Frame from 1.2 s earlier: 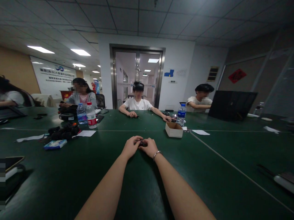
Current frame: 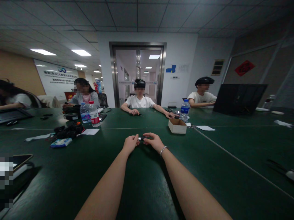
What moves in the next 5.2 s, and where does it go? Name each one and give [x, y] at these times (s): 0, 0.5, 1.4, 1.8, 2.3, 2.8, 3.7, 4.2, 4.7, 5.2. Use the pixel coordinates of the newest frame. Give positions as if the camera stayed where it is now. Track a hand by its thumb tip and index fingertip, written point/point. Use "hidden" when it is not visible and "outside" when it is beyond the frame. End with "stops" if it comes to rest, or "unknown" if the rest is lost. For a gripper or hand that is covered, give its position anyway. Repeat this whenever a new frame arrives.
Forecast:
left hand: [139, 135]/[139, 142] [138, 135]/[139, 143] [138, 134]/[140, 137] [141, 138]/[141, 139] [140, 136]/[140, 140] [140, 136]/[140, 139] [141, 136]/[140, 139] [140, 136]/[140, 140] [140, 136]/[140, 140] [143, 139]/[140, 136]

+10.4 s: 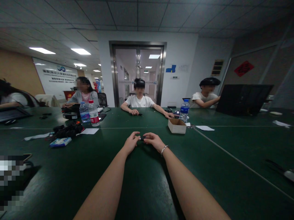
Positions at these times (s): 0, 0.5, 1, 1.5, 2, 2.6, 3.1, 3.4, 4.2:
left hand: [139, 136]/[140, 134] [139, 135]/[140, 135] [140, 137]/[139, 138] [140, 139]/[141, 137] [141, 138]/[140, 135] [141, 139]/[141, 136] [142, 139]/[141, 136] [141, 136]/[140, 138] [141, 135]/[140, 140]

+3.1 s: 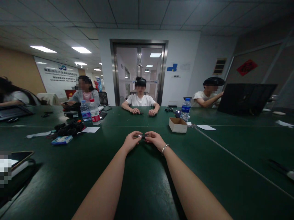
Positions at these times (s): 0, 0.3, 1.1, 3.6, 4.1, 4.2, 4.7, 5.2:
small black cylindrical part: hidden hidden hidden [70, 181] [138, 140] [139, 138] [137, 140] [140, 138]
left hand: [143, 138]/[142, 134] [142, 135]/[141, 137] [141, 134]/[140, 139] [73, 184]/[75, 182] [142, 142]/[141, 141] [143, 139]/[142, 139] [141, 138]/[140, 137] [139, 134]/[138, 136]

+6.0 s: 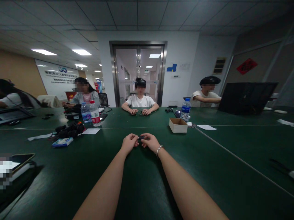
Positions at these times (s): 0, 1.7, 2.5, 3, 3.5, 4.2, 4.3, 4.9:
small black cylindrical part: hidden hidden hidden hidden [102, 159] [141, 137] stops
right hand: [141, 141]/[141, 136] [138, 140]/[139, 137] [140, 141]/[139, 139] [140, 141]/[139, 139] [140, 141]/[139, 139] [143, 136]/[144, 134] stops

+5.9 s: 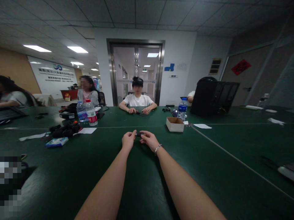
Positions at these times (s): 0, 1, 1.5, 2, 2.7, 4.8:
left hand: [136, 131]/[135, 136] [137, 130]/[136, 135] [138, 133]/[137, 133] [137, 131]/[135, 138] [136, 131]/[135, 139] [142, 134]/[141, 136]

